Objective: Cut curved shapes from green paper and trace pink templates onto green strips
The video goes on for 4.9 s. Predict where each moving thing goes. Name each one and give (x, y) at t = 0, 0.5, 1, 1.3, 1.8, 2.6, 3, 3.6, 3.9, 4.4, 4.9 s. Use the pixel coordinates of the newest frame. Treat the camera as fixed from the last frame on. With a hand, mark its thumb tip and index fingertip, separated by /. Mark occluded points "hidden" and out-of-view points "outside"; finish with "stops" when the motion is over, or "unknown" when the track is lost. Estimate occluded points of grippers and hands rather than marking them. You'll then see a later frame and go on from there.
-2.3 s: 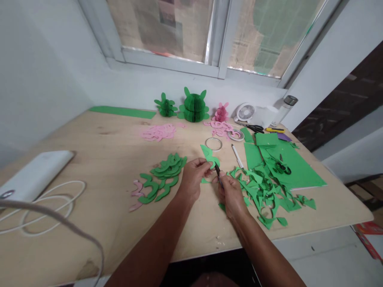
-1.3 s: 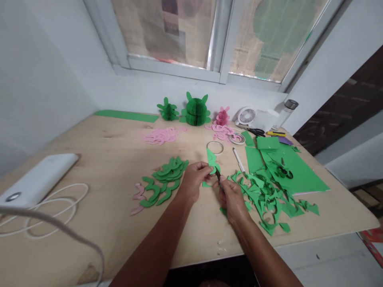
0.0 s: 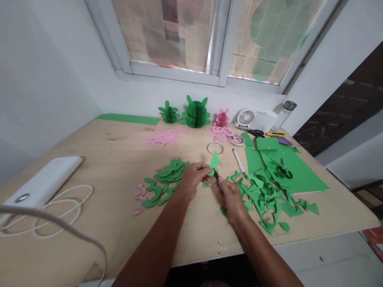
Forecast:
thread snips with blue handles: (217, 178) (218, 177) (218, 177) (217, 177) (217, 178) (217, 178) (218, 177) (239, 174) (240, 174) stops
small green paper piece: (215, 162) (218, 162) (218, 162) (219, 164) (219, 166) (219, 168) (220, 175) (223, 179) (223, 178) (221, 172) (224, 176)
left hand: (214, 170)/(212, 173) (215, 170)/(212, 173) (215, 172)/(213, 174) (215, 171)/(212, 173) (213, 172)/(212, 175) (213, 173)/(212, 176) (213, 172)/(211, 176) (214, 182)/(218, 181) (213, 182)/(215, 181) (214, 181)/(215, 180) (212, 170)/(212, 174)
right hand: (219, 177)/(214, 190) (220, 176)/(215, 188) (220, 176)/(217, 189) (220, 176)/(215, 188) (219, 177)/(217, 190) (219, 177)/(214, 189) (220, 176)/(215, 189) (244, 172)/(231, 177) (244, 171)/(231, 176) (233, 171)/(234, 171) (230, 172)/(234, 180)

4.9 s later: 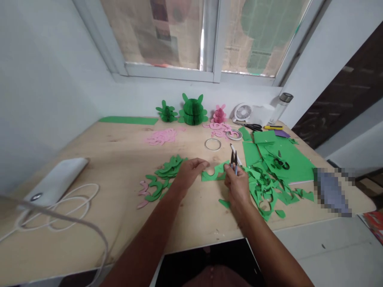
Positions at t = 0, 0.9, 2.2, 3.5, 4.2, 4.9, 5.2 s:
thread snips with blue handles: (235, 163) (227, 164) (228, 166) (224, 167) (215, 170) stops
small green paper piece: (219, 168) (213, 169) (210, 162) (212, 152) (214, 154) stops
left hand: (208, 163)/(208, 167) (211, 171)/(209, 166) (211, 173)/(210, 173) (208, 161)/(205, 163) stops
right hand: (225, 164)/(230, 172) (221, 165)/(223, 174) (220, 168)/(221, 174) (225, 166)/(216, 170) (217, 167)/(209, 177) stops

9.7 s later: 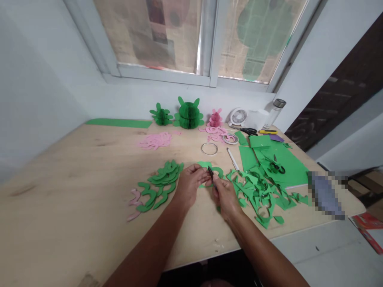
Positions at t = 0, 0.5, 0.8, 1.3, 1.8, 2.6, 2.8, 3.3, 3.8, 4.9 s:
small green paper piece: (209, 167) (207, 169) (206, 169) (204, 169) (203, 169) (202, 170) (202, 170) (201, 170) (203, 170) (204, 171)
left hand: (209, 171)/(203, 172) (208, 171)/(202, 173) (206, 172)/(200, 173) (206, 173)/(200, 175) (205, 172)/(199, 175) (205, 174)/(198, 176) (204, 174)/(197, 176) (202, 174)/(195, 176) (204, 173)/(197, 174) (205, 172)/(201, 175)

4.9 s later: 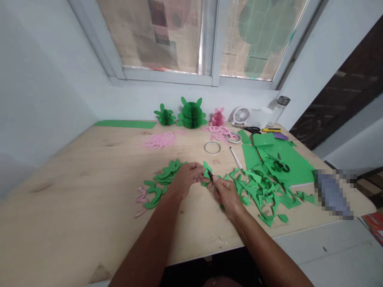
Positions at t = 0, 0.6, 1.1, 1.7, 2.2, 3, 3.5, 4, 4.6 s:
thread snips with blue handles: (211, 178) (212, 178) (212, 177) (212, 178) (212, 178) (221, 172) (223, 174) (231, 171) (272, 170)
small green paper piece: (207, 169) (208, 170) (209, 170) (209, 171) (210, 171) (207, 177) (210, 178) (217, 177) (247, 178)
left hand: (208, 170)/(204, 173) (209, 171)/(205, 174) (208, 171)/(205, 175) (209, 173)/(206, 176) (210, 173)/(206, 177) (208, 172)/(204, 175) (213, 172)/(208, 175) (210, 171)/(208, 174) (234, 179)/(235, 178)
right hand: (214, 175)/(208, 189) (214, 175)/(209, 189) (213, 175)/(208, 189) (213, 175)/(208, 189) (213, 175)/(210, 190) (216, 174)/(215, 183) (214, 179)/(214, 178) (221, 173)/(222, 175) (258, 169)/(261, 174)

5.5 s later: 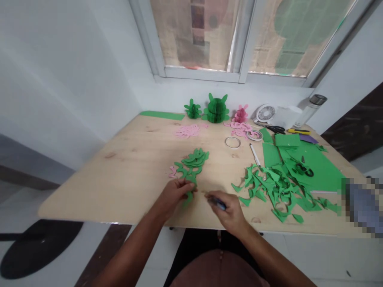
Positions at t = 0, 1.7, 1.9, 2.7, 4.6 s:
thread snips with blue handles: (218, 203) (254, 166) (247, 162) (244, 165) hidden
right hand: (210, 201)/(203, 198) (248, 163)/(242, 167) (241, 162)/(236, 166) (244, 160)/(235, 165) unknown

